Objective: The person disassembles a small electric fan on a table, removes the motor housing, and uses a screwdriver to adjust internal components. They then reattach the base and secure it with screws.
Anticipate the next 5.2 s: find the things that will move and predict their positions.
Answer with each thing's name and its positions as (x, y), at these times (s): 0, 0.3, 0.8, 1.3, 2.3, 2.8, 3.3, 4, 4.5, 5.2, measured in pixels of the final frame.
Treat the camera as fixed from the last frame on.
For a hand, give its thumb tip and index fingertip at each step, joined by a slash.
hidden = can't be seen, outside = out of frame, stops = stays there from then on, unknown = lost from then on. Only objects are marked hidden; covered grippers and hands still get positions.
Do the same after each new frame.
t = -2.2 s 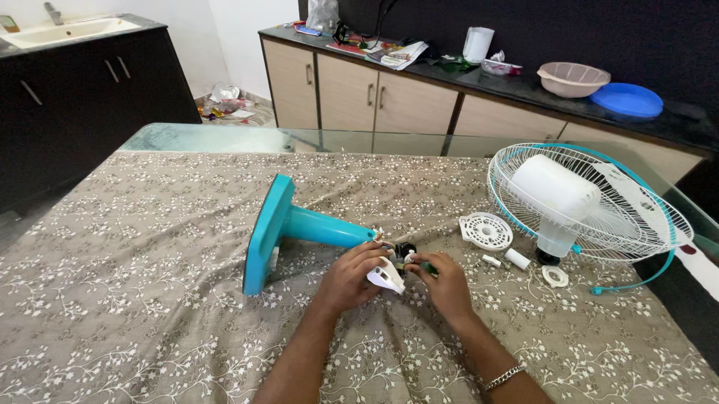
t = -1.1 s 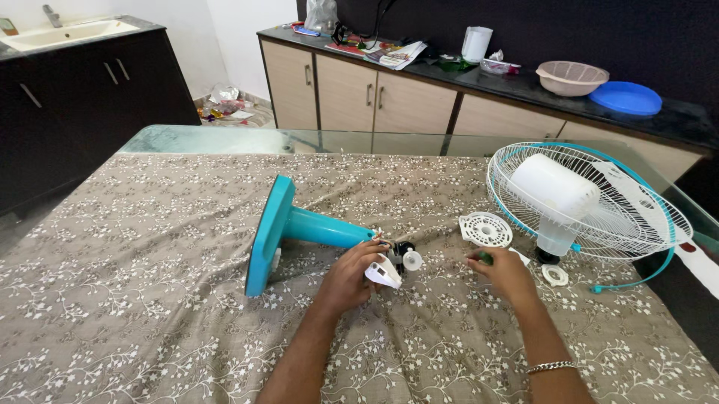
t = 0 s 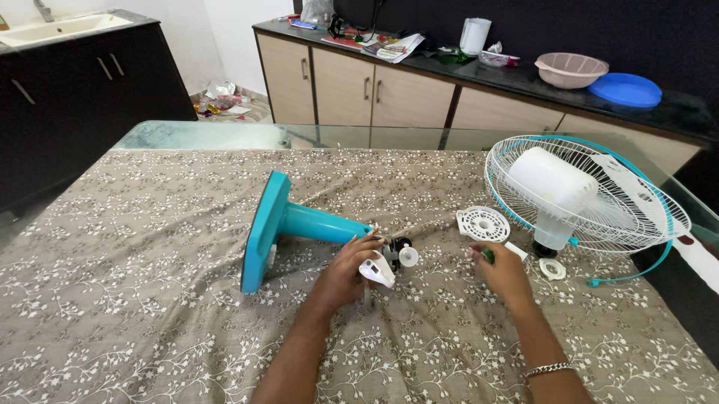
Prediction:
green-handled screwdriver: (486, 254) (464, 244) (424, 257) (419, 265) (415, 265) (413, 269) (418, 263) (435, 252) (419, 251) (412, 259)
left hand: (375, 281)/(377, 257) (366, 282)/(379, 262) (356, 289)/(371, 262) (378, 279)/(351, 249) (376, 266)/(352, 237) (368, 272)/(333, 223) (385, 272)/(382, 233) (388, 270)/(387, 227) (388, 262)/(386, 223) (383, 274)/(388, 229)
right hand: (472, 255)/(470, 249) (446, 243)/(445, 242) (409, 252)/(407, 234) (397, 284)/(396, 240) (401, 273)/(402, 239) (405, 270)/(400, 245) (405, 269)/(404, 235) (436, 250)/(429, 252) (409, 251)/(416, 243) (400, 260)/(408, 251)

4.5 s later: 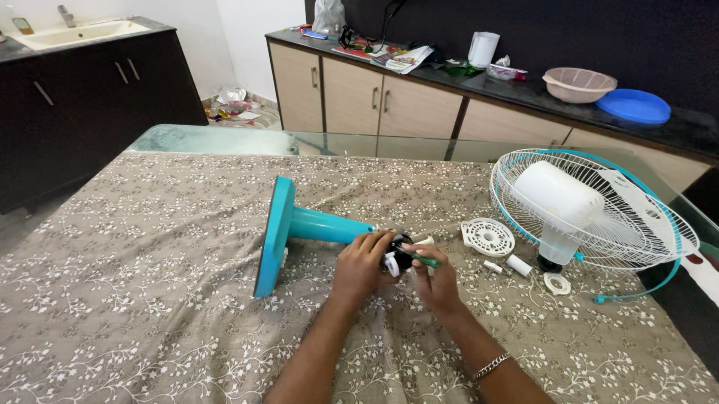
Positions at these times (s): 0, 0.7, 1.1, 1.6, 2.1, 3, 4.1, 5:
green-handled screwdriver: (422, 259) (415, 268) (396, 257) (391, 258) (396, 258) (401, 268) stops
left hand: (391, 269)/(390, 230) (386, 282)/(392, 236) (385, 279)/(388, 235) (384, 275)/(386, 235) (384, 281)/(388, 237) (387, 281)/(389, 246) stops
right hand: (413, 260)/(419, 251) (404, 269)/(412, 259) (399, 273)/(403, 264) (396, 278)/(389, 269) (400, 270)/(403, 258) (396, 285)/(399, 278) (398, 281)/(394, 273) (405, 284)/(399, 279)

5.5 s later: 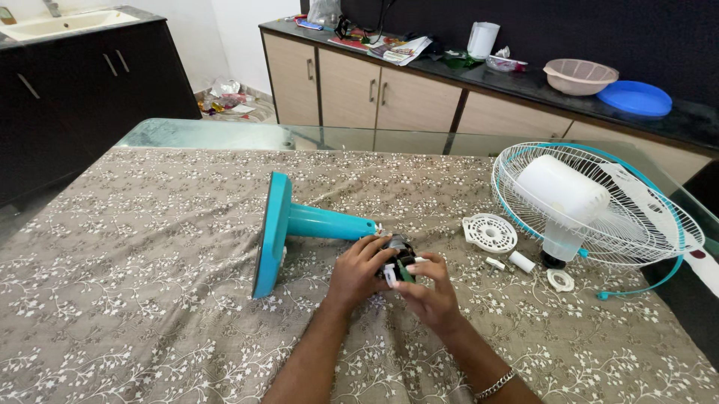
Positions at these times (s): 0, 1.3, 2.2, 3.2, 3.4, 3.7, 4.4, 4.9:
green-handled screwdriver: (406, 273) (405, 264) (432, 268) (404, 256) (401, 259) (398, 260) (435, 228) (428, 258)
right hand: (398, 291)/(399, 286) (405, 284)/(402, 278) (417, 267)/(425, 263) (401, 268)/(406, 251) (402, 270)/(408, 256) (403, 270)/(407, 258) (431, 234)/(422, 225) (423, 264)/(427, 250)

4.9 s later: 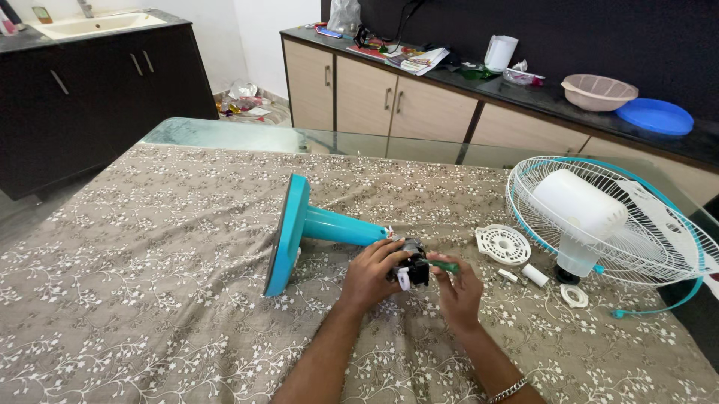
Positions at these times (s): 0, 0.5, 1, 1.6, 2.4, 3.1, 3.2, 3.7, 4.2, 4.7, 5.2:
green-handled screwdriver: (442, 265) (430, 283) (430, 282) (418, 278) (424, 280) (423, 260) (418, 257) (406, 259) (404, 261) (404, 262) (416, 251)
right hand: (436, 270)/(440, 257) (416, 287)/(433, 277) (418, 284)/(432, 275) (409, 292)/(418, 285) (418, 285)/(423, 274) (412, 268)/(424, 258) (411, 266)/(425, 255) (413, 268)/(420, 260) (412, 276)/(416, 259) (410, 279)/(414, 262) (407, 261)/(411, 247)

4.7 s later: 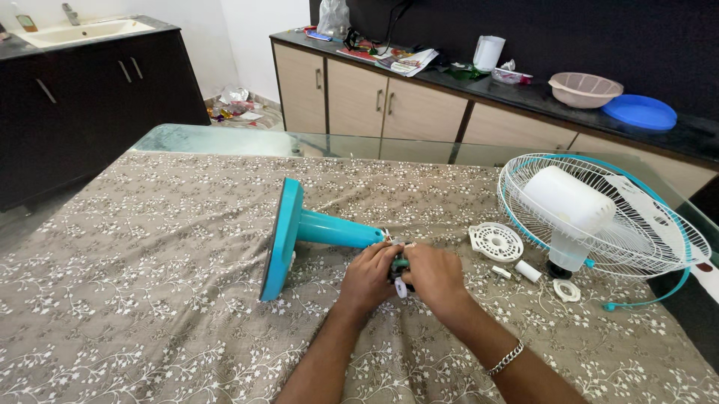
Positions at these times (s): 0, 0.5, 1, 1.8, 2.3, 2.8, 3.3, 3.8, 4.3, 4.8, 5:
green-handled screwdriver: (400, 263) (411, 252) (442, 253) (412, 264) (407, 264) (414, 264) (492, 259) (487, 278) (511, 273) (503, 277) (508, 267)
right hand: (406, 280)/(410, 263) (402, 262)/(406, 247) (449, 245)/(431, 241) (403, 273)/(416, 261) (411, 271)/(417, 262) (413, 276)/(422, 265) (482, 267)/(487, 264) (480, 284)/(488, 277) (502, 279)/(507, 277) (496, 282)/(501, 277) (496, 266)/(502, 270)

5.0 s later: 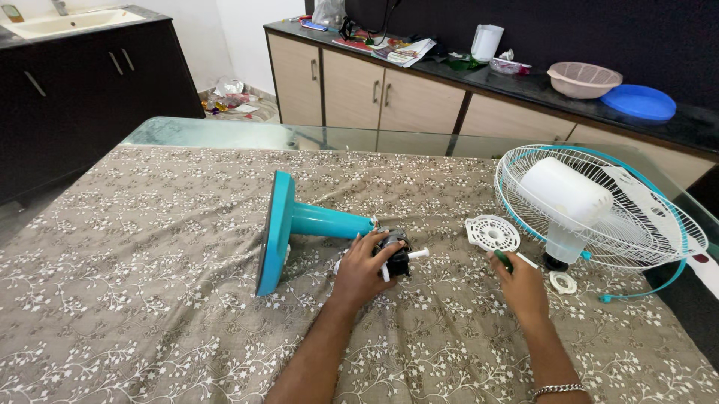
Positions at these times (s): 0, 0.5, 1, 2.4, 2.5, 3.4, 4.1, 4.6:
green-handled screwdriver: (502, 259) (454, 258) (424, 254) (409, 272) (409, 272) (394, 290) (393, 286) (398, 286)
left hand: (398, 279)/(400, 243) (393, 293)/(402, 255) (381, 283)/(384, 248) (377, 277)/(383, 243) (375, 280)/(382, 242) (372, 270)/(376, 238) (375, 270)/(381, 240) (377, 271)/(382, 241)
right hand: (490, 259)/(496, 262) (449, 254)/(437, 261) (405, 261)/(413, 243) (403, 277)/(405, 269) (405, 277)/(405, 268) (396, 279)/(381, 289) (395, 279)/(382, 289) (395, 288)/(395, 285)

